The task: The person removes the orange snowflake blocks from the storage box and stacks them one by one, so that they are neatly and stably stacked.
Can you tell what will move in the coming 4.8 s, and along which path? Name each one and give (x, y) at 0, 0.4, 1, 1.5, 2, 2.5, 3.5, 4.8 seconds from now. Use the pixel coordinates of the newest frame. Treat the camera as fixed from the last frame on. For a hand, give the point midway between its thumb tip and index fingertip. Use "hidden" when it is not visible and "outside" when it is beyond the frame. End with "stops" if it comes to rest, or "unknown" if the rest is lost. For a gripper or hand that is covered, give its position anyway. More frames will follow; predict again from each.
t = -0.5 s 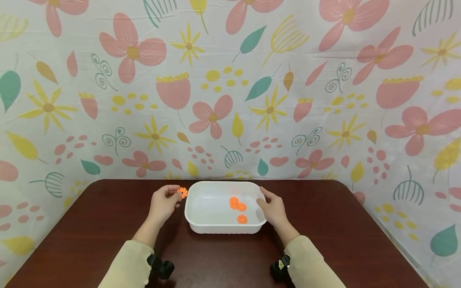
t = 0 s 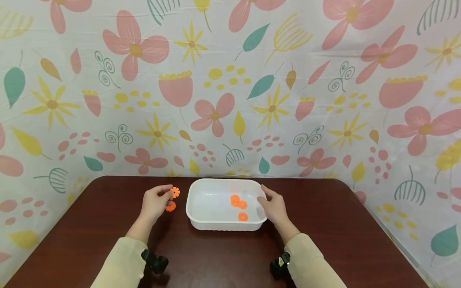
orange snowflake block: (175, 192) (171, 196) (168, 202) stops
left hand: (179, 189) (175, 193) (173, 199) (173, 202) (173, 203) (172, 198) (200, 188) (237, 195)

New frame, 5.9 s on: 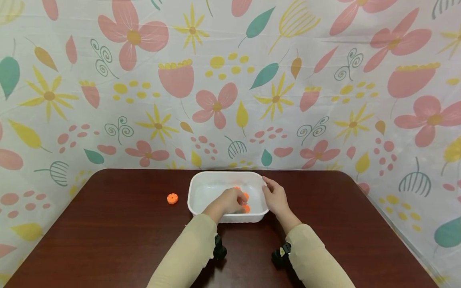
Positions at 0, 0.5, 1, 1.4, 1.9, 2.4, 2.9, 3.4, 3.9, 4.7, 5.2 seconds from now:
orange snowflake block: (246, 209) (246, 209) (245, 208) (243, 207) (240, 200) (235, 195) (228, 193) (220, 190) (216, 187) (207, 184) (200, 183)
left hand: (254, 208) (252, 210) (251, 209) (249, 206) (245, 199) (241, 195) (235, 191) (228, 188) (222, 186) (213, 183) (205, 182)

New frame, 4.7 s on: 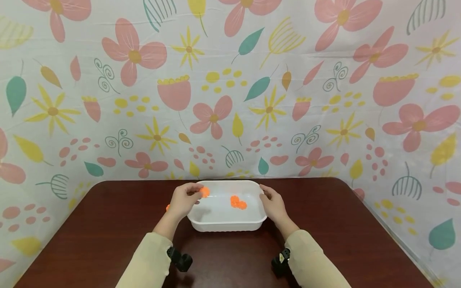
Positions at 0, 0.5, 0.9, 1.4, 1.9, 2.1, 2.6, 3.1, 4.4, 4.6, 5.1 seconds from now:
orange snowflake block: (205, 192) (199, 191) (190, 191) (180, 193) (172, 197) (171, 199) (170, 203) (170, 206) stops
left hand: (211, 191) (203, 190) (194, 188) (184, 190) (176, 194) (174, 196) (173, 200) (173, 203) (174, 199) (176, 195) (188, 189)

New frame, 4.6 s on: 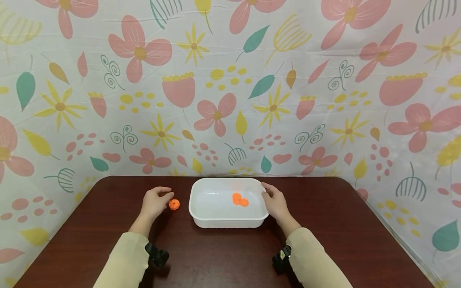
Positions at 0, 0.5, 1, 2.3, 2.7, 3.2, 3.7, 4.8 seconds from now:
left hand: (179, 191) (191, 186) (206, 185) (234, 187) (240, 186) (242, 195) (243, 199) (240, 198)

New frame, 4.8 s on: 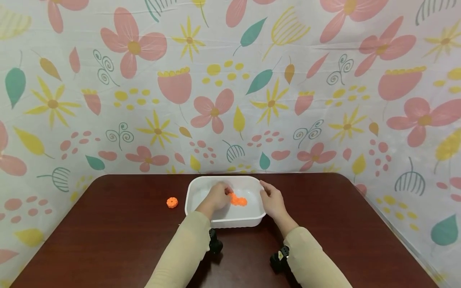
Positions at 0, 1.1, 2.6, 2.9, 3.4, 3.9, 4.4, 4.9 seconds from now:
orange snowflake block: (231, 195) (224, 188) (194, 185) (189, 186) (177, 190) (173, 195) (171, 199) (171, 201)
left hand: (238, 196) (231, 184) (199, 182) (193, 183) (182, 187) (178, 192) (174, 196) (175, 198)

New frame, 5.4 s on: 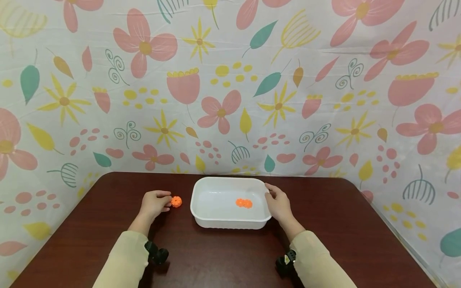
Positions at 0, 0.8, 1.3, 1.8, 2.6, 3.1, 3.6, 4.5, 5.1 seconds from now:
left hand: (178, 195) (201, 181) (218, 183) (231, 187) (246, 192) (249, 200) (250, 201) (249, 205) (244, 202)

